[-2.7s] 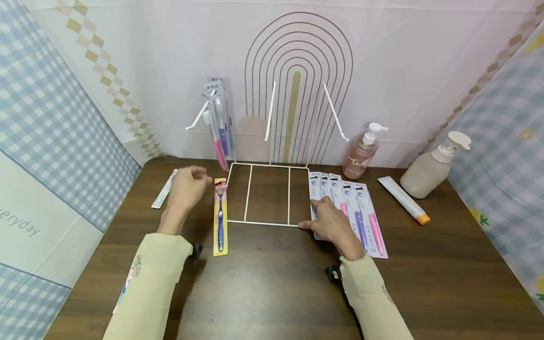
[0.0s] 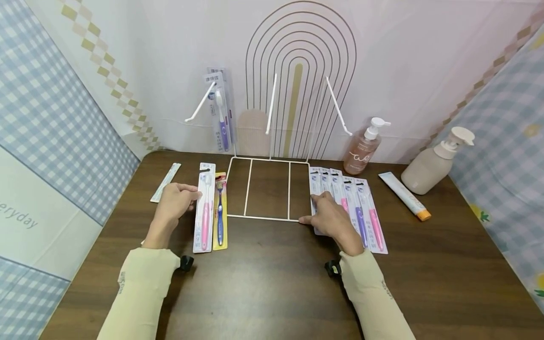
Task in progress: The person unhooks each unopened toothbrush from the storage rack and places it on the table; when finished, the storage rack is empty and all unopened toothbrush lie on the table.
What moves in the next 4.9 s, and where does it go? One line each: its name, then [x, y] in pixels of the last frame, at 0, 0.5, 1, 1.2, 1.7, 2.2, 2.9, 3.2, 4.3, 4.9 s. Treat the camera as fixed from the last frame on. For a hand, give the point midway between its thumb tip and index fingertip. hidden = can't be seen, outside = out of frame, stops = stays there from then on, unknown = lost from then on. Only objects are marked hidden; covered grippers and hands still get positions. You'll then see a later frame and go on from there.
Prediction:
packaged purple toothbrush: [220, 115] [220, 115] [220, 115] [220, 115] [220, 115] [220, 115] [220, 115] [220, 115] [230, 118] [232, 148]
left hand: [202, 192] [204, 199] [206, 199] [206, 200] [206, 201] [204, 202] [208, 173] [213, 139] [225, 121] [227, 149]

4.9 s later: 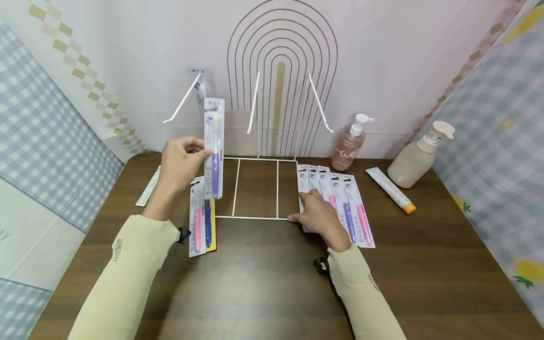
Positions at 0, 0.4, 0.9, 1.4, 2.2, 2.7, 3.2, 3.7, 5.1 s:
packaged purple toothbrush: [214, 149] [195, 193] [185, 212] [185, 216] stops
packaged purple toothbrush: [203, 94] [203, 94] [203, 94] [203, 94] [203, 94] [203, 94] [203, 94] [210, 108] [209, 148]
left hand: [212, 150] [191, 184] [182, 202] [183, 207] [179, 207] [184, 157] [205, 117] [209, 117] [206, 154]

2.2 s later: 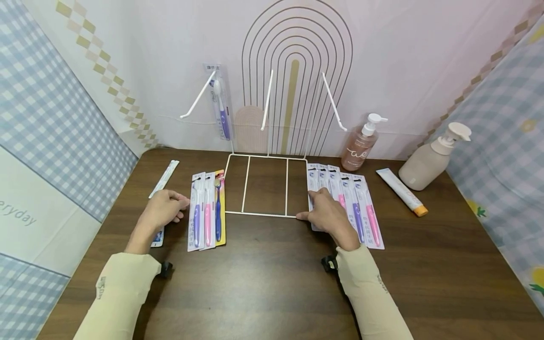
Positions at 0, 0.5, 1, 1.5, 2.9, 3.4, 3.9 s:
packaged purple toothbrush: [220, 104] [220, 104] [220, 104] [225, 105] [224, 145] [193, 184] [188, 205]
left hand: [190, 202] [196, 153] [217, 114] [221, 115] [217, 151] [189, 184] [184, 200]

